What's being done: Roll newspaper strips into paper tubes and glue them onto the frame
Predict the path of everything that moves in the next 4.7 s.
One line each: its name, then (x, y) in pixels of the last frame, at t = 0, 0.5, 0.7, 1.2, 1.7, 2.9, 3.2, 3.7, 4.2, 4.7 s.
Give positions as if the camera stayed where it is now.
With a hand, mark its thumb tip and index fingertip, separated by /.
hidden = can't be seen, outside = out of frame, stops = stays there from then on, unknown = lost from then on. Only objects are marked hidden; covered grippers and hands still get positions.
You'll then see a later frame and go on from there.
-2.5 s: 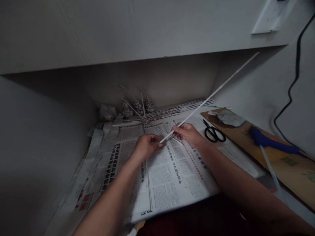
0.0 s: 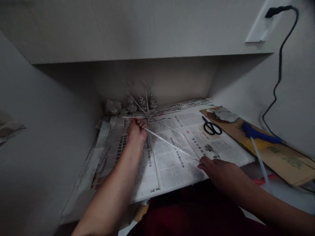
long thin rolled newspaper tube: (190, 156) (187, 161) (185, 156) (179, 153) (181, 157) (187, 148) (188, 155) (190, 156) (192, 156) (190, 150)
left hand: (132, 117)/(136, 120) (132, 116)/(136, 120) (135, 117)/(139, 120) (140, 118)/(143, 121) (143, 120)/(146, 122) (160, 121)/(164, 122) (162, 121)/(165, 123) (165, 123)/(168, 123) stops
right hand: (199, 167)/(202, 168) (200, 163)/(196, 180) (185, 160)/(185, 158) (176, 156)/(179, 161) (174, 149)/(172, 161) (173, 137)/(174, 142) (175, 137)/(173, 145) (174, 135)/(173, 143) (172, 136)/(171, 142) (174, 140)/(174, 144)

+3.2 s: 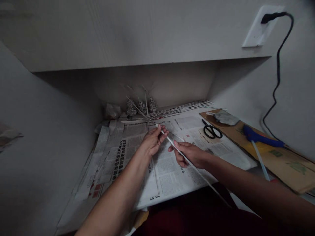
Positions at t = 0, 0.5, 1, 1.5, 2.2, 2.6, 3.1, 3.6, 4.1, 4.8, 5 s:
long thin rolled newspaper tube: (188, 161) (190, 162) (192, 162) (190, 156) (191, 163) (186, 155) (187, 160) (186, 163) (183, 162) stops
left hand: (161, 126)/(164, 127) (164, 127)/(167, 128) (165, 127)/(166, 128) (165, 128)/(167, 128) (163, 126)/(167, 128) (147, 121)/(153, 123) (138, 120)/(145, 122) (141, 120)/(147, 124) stops
right hand: (174, 142)/(172, 150) (174, 140)/(173, 148) (171, 141)/(171, 147) (173, 144)/(174, 149) (172, 139)/(171, 148) (185, 159)/(187, 163) (196, 176)/(198, 175) (191, 157)/(184, 171) (173, 154)/(171, 162) (174, 154)/(174, 164) (175, 157)/(173, 164)

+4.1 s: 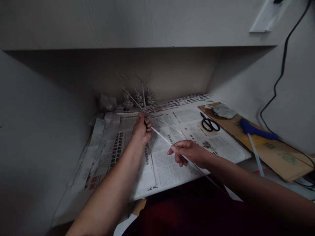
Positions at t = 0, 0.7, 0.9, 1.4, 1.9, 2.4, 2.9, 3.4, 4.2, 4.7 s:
long thin rolled newspaper tube: (181, 154) (180, 152) (179, 153) (181, 156) (181, 156) (182, 153) (181, 154) (181, 155) (181, 146) (181, 147)
left hand: (140, 112)/(147, 116) (140, 112)/(146, 116) (139, 112)/(146, 116) (132, 111)/(137, 114) (131, 111)/(137, 114) (131, 112)/(137, 114) (134, 113)/(139, 115) (135, 112)/(141, 116) (142, 114)/(146, 116) (144, 114)/(148, 117)
right hand: (171, 147)/(169, 154) (172, 147)/(172, 156) (173, 149)/(171, 156) (199, 167)/(201, 184) (194, 160)/(194, 176) (190, 159)/(193, 169) (184, 158)/(186, 169) (189, 159)/(188, 178) (177, 145)/(179, 153) (173, 143)/(175, 151)

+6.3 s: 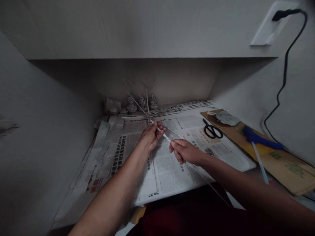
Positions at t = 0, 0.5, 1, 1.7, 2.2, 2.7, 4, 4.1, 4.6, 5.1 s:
long thin rolled newspaper tube: (185, 155) (184, 156) (184, 155) (184, 156) (185, 154) (185, 155) (187, 153) (187, 153) (190, 160) (192, 161)
right hand: (171, 142)/(172, 151) (166, 130)/(164, 139) (162, 128)/(162, 137) (172, 139)/(172, 148) (169, 141)/(171, 148) (170, 139)/(171, 148) (172, 143)/(172, 143) (173, 142)/(174, 148) (174, 139)/(173, 148) (176, 141)/(173, 150)

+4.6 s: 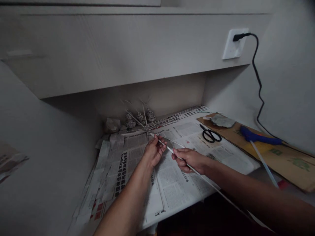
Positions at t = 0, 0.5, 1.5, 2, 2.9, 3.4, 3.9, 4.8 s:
right hand: (173, 149)/(174, 159) (175, 151)/(174, 160) (174, 150)/(176, 160) (175, 150)/(175, 159) (177, 157)/(178, 164) (190, 159)/(190, 172) (192, 164)/(192, 180) (171, 152)/(173, 158)

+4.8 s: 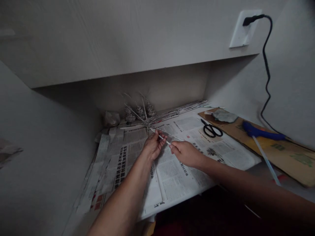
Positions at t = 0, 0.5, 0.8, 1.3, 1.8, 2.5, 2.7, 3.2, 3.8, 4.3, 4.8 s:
long thin rolled newspaper tube: (190, 159) (190, 162) (191, 168) (192, 170) (191, 165) (189, 169) (189, 171) (189, 167) (189, 165) (189, 164) (188, 162)
left hand: (157, 131)/(161, 133) (154, 130)/(158, 132) (152, 128)/(155, 130) (149, 128)/(153, 130) (145, 127)/(148, 129) (148, 127)/(150, 129) (148, 127)/(151, 129) (151, 128)/(155, 130) (155, 128)/(158, 132) stops
right hand: (171, 146)/(172, 152) (172, 145)/(173, 155) (182, 154)/(182, 166) (194, 168)/(193, 183) (201, 171)/(203, 186) (189, 164)/(189, 179) (188, 165)/(189, 180) (178, 158)/(179, 166) (174, 153)/(175, 160) (171, 143)/(172, 153) (171, 141)/(169, 151)

